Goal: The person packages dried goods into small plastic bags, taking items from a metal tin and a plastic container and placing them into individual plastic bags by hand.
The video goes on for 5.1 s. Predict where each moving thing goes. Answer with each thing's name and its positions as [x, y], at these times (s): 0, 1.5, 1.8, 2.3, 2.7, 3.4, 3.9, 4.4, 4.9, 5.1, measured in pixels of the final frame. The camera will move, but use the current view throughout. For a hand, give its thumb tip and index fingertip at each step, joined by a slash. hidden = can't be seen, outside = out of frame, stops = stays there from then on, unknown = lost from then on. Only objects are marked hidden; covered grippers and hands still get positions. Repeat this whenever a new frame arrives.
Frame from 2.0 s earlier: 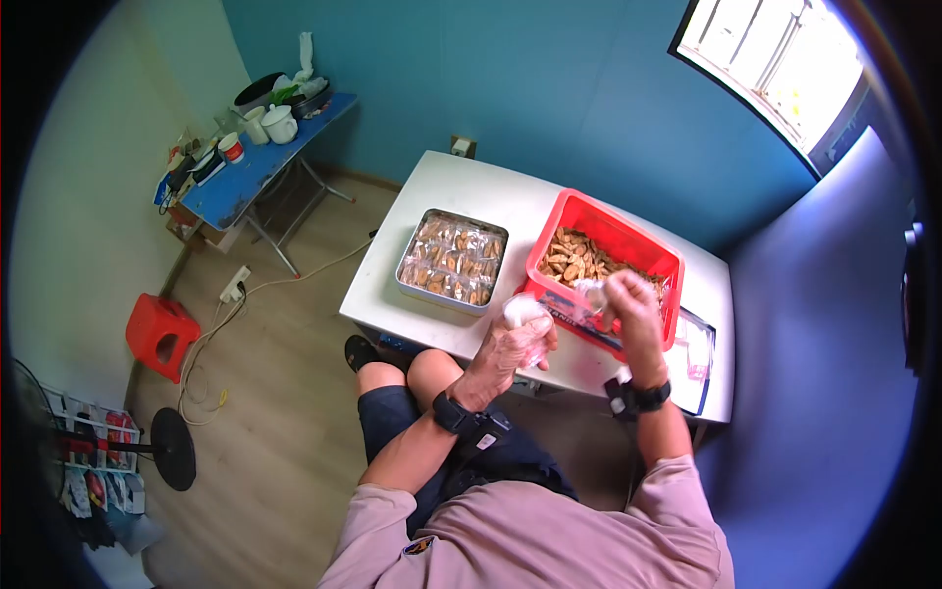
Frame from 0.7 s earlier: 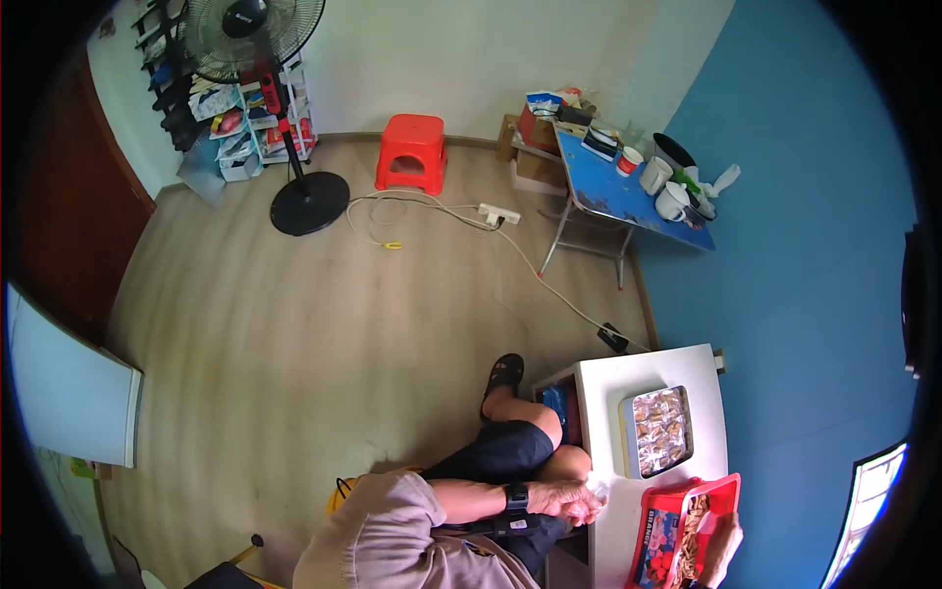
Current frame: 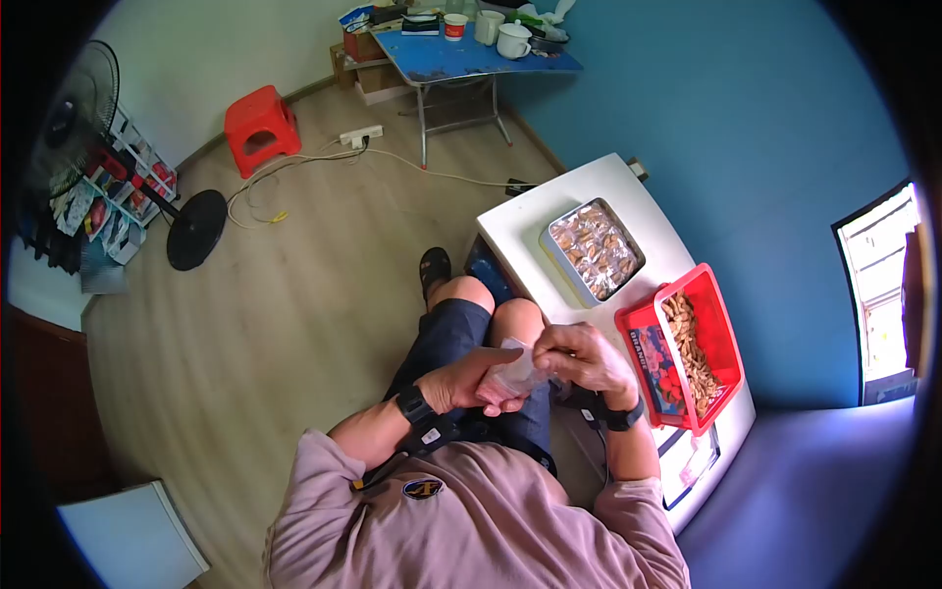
stack of empty small plastic bags: [503, 380] [507, 421] [513, 423] [506, 425] [516, 421] [524, 377] [537, 305] [535, 301] [495, 276] [480, 287]
small clear plastic bag: hidden hidden hidden hidden hidden hidden hidden [609, 239] [581, 244] [529, 296]
left hand: [518, 339]/[537, 377] [522, 416]/[533, 428] [520, 430]/[531, 436] [525, 429]/[527, 437] [521, 431]/[536, 426] [527, 395]/[530, 390] [541, 319]/[545, 316] [539, 313]/[545, 314] [518, 278]/[523, 283] [508, 290]/[513, 292]
right hand: [540, 356]/[541, 354] [521, 414]/[517, 386] [524, 429]/[522, 384] [522, 413]/[519, 405] [535, 403]/[534, 399] [543, 362]/[541, 358] [611, 233]/[616, 220] [608, 240]/[618, 238] [603, 243]/[591, 236] [554, 286]/[540, 281]

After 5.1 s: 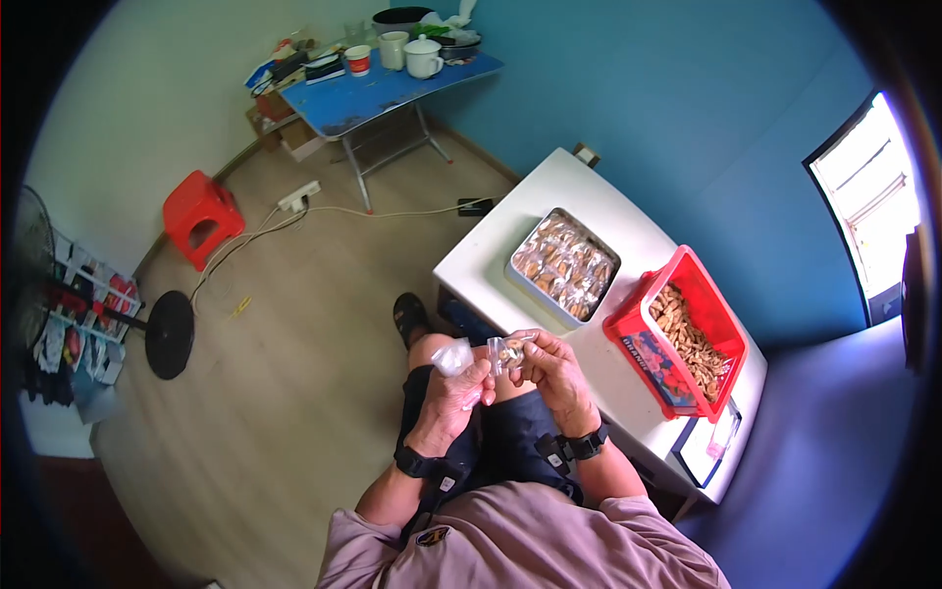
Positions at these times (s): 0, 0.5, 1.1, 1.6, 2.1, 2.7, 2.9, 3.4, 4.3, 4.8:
stack of empty small plastic bags: [453, 361] [463, 410] [493, 421] [505, 429] [507, 421] [551, 393] [601, 367] [599, 350] [519, 402] [482, 492]
small clear plastic bag: [506, 355] [506, 407] [517, 429] [527, 433] [527, 434] [574, 422] [619, 399] [694, 293] [628, 402] [485, 476]
left hand: [483, 358]/[489, 354] [489, 409]/[487, 412] [517, 419]/[512, 423] [534, 429]/[526, 436] [519, 427]/[522, 425] [570, 408]/[569, 399] [618, 377]/[619, 372] [616, 358]/[618, 353] [532, 412]/[545, 405] [470, 470]/[512, 473]
right hand: [531, 337]/[514, 334] [523, 388]/[509, 388] [516, 438]/[515, 422] [530, 433]/[529, 440] [537, 434]/[534, 438] [594, 405]/[583, 409] [639, 383]/[634, 389] [715, 294]/[715, 300] [637, 368]/[632, 371] [495, 459]/[488, 450]

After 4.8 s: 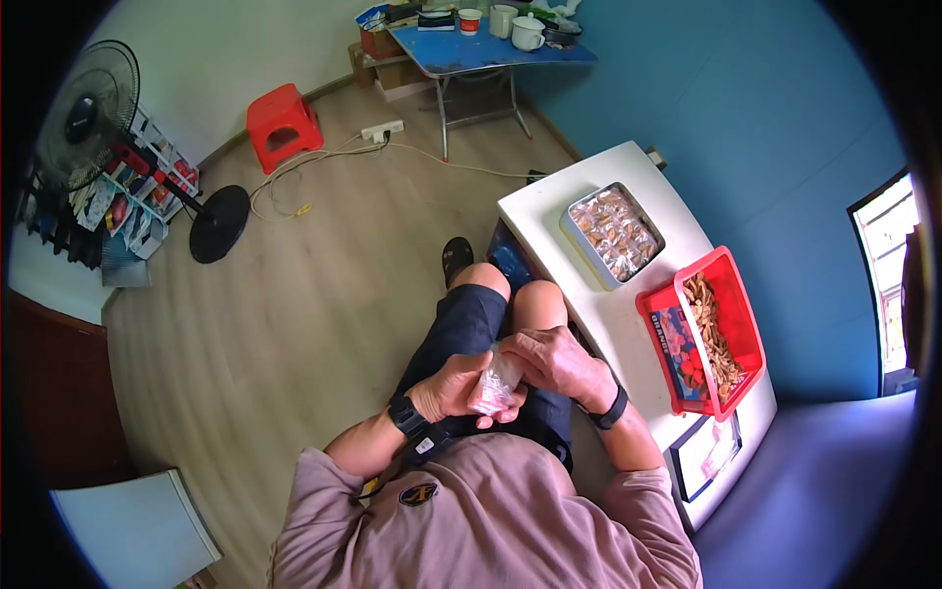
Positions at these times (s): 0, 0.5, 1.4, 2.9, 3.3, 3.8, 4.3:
stack of empty small plastic bags: [493, 387] [513, 387] [523, 403] [552, 295] [552, 295] [553, 296] [525, 257]
small clear plastic bag: hidden hidden hidden hidden [611, 198] [623, 190] [574, 254]
left hand: [490, 355]/[526, 379] [524, 394]/[534, 407] [531, 410]/[541, 419] [556, 313]/[557, 315] [558, 306]/[561, 312] [562, 308]/[564, 313] [554, 260]/[558, 262]
right hand: [514, 360]/[510, 347] [531, 373]/[533, 339] [536, 391]/[527, 368] [596, 231]/[593, 220] [606, 206]/[618, 201] [630, 186]/[630, 195] [599, 247]/[585, 260]

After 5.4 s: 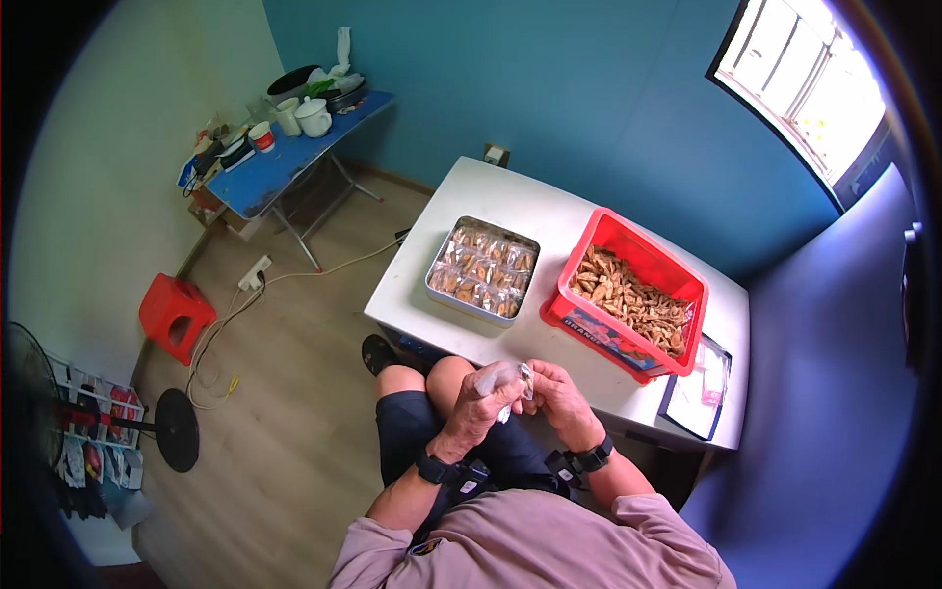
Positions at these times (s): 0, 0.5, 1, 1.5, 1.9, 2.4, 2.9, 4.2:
stack of empty small plastic bags: [496, 381] [581, 291] [513, 340] [480, 389] [454, 438] [444, 450] [454, 461] [419, 413]
small clear plastic bag: [525, 381] [617, 283] [627, 256] [556, 330] [456, 419] hidden hidden hidden
left hand: [518, 378]/[523, 382] [587, 289]/[589, 288] [527, 333]/[531, 334] [480, 353]/[490, 365] [431, 393]/[477, 409] [452, 454]/[469, 457] [464, 468]/[486, 467] [435, 420]/[436, 423]
right hand: [527, 367]/[523, 381] [643, 268]/[633, 270] [633, 234]/[637, 236] [630, 233]/[636, 243] [475, 409]/[473, 406] [461, 439]/[457, 422] [474, 454]/[449, 424] [473, 251]/[483, 239]

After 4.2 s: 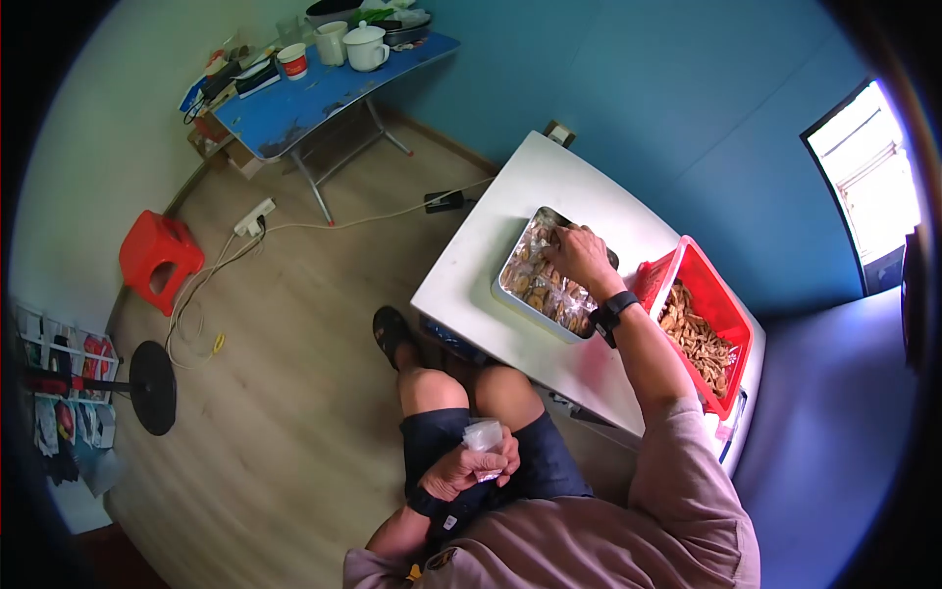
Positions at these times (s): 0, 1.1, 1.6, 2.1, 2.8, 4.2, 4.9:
stack of empty small plastic bags: [483, 442] [484, 433] [484, 432] [474, 429] [507, 456] [517, 463] [523, 472]
small clear plastic bag: hidden [549, 259] [554, 253] [582, 294] [536, 454] [544, 459] [548, 469]
left hand: [505, 454]/[500, 453] [502, 442]/[512, 437] [501, 444]/[510, 438] [499, 429]/[504, 424] [541, 449]/[535, 452] [545, 463]/[544, 457] [552, 466]/[548, 469]
right hand: [548, 249]/[559, 237] [551, 256]/[555, 254] [561, 246]/[560, 246] [584, 277]/[585, 294] [538, 458]/[540, 451] [553, 467]/[547, 466] [557, 484]/[547, 467]

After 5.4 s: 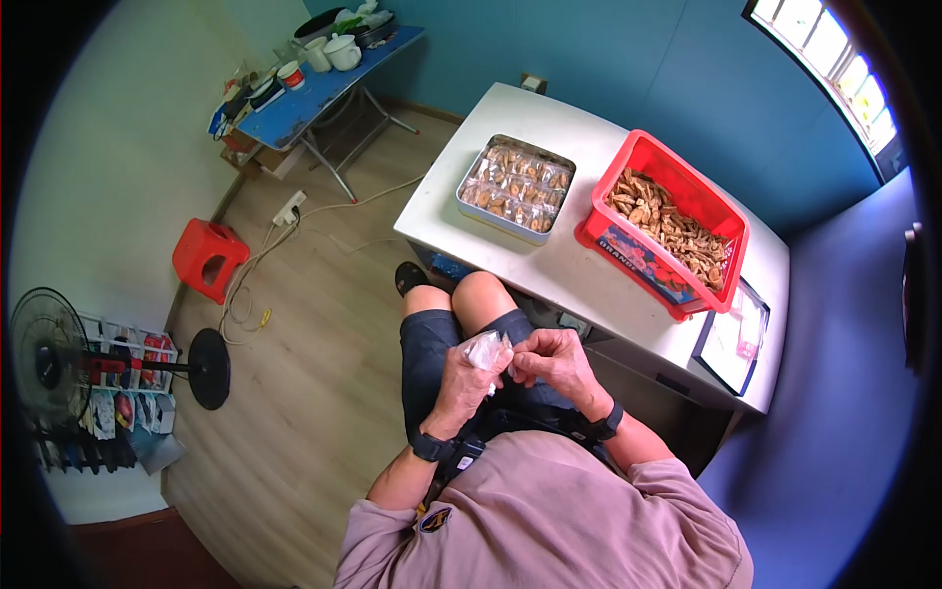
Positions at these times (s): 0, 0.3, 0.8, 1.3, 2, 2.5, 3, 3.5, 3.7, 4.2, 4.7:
stack of empty small plastic bags: [483, 352] [483, 351] [489, 351] [492, 351] [482, 328] [554, 275] [586, 218] [592, 205] [601, 205] [519, 263] [481, 291]
small clear plastic bag: [506, 348] [508, 347] [515, 353] [511, 353] [529, 337] [597, 293] [624, 234] [634, 214] [647, 207] [645, 209] [656, 195]
left hand: [510, 344]/[509, 351] [513, 346]/[508, 355] [509, 350]/[507, 353] [507, 349]/[504, 345] [513, 332]/[513, 330] [579, 278]/[585, 277] [614, 219]/[619, 213] [616, 200]/[621, 202] [620, 198]/[628, 195] [536, 260]/[544, 255] [497, 289]/[505, 286]
right hand: [515, 352]/[513, 355] [517, 354]/[515, 357] [527, 343]/[527, 349] [523, 347]/[523, 352] [553, 318]/[547, 326] [620, 283]/[613, 293] [697, 175]/[689, 184] [647, 204]/[646, 211] [662, 192]/[663, 196] [656, 185]/[657, 186] [649, 182]/[653, 187]

